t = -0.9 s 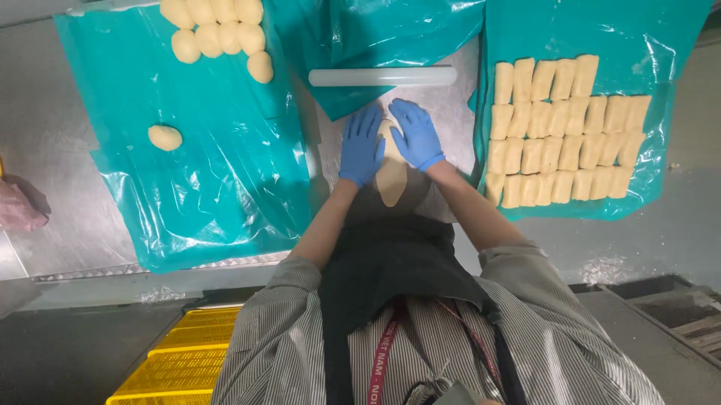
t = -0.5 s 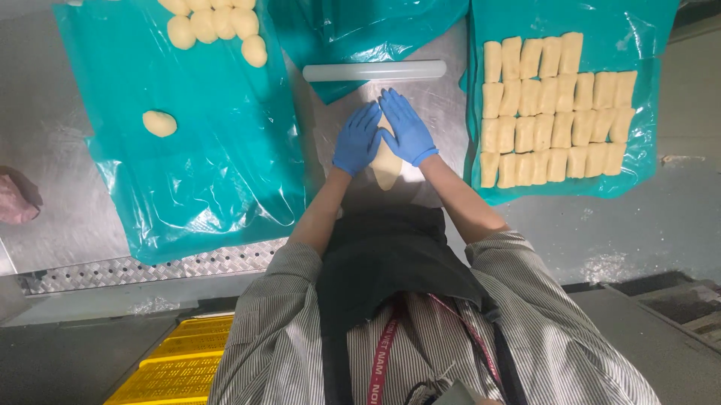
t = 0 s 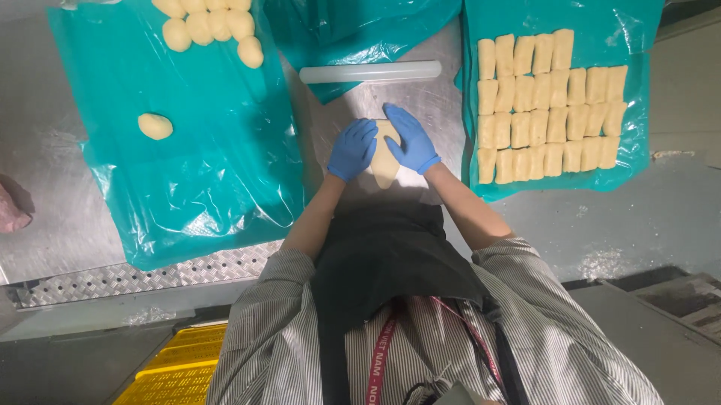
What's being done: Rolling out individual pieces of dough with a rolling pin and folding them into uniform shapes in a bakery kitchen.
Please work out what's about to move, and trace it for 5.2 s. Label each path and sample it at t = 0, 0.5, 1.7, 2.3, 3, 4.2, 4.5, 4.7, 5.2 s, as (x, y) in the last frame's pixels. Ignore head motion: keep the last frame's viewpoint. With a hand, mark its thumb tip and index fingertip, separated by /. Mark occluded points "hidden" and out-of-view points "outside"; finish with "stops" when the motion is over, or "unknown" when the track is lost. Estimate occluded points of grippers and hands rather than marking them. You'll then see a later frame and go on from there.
left hand: (374, 141)/(376, 127) (373, 140)/(377, 121) (386, 176)/(372, 122) (378, 153)/(357, 116) (382, 155)/(373, 120) (377, 152)/(376, 131) (371, 146)/(369, 125) (373, 146)/(370, 126) (380, 141)/(375, 134)
right hand: (387, 134)/(383, 114) (387, 139)/(379, 114) (387, 174)/(391, 125) (387, 159)/(390, 115) (385, 156)/(381, 116) (395, 148)/(385, 128) (400, 141)/(387, 126) (393, 148)/(385, 127) (394, 141)/(384, 129)

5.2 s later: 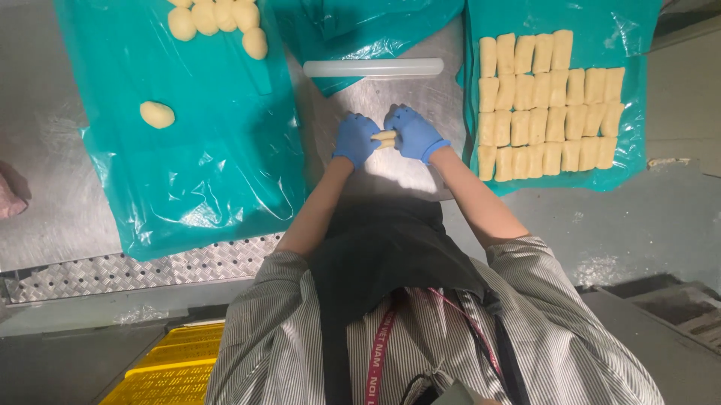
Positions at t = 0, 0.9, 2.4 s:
flattened pale yellow dough piece: (384, 138) (387, 136) (430, 117)
left hand: (381, 141)/(377, 134) (372, 138)/(367, 132) (406, 107)/(401, 95)
right hand: (395, 141)/(386, 129) (390, 141)/(391, 132) (435, 120)/(437, 102)

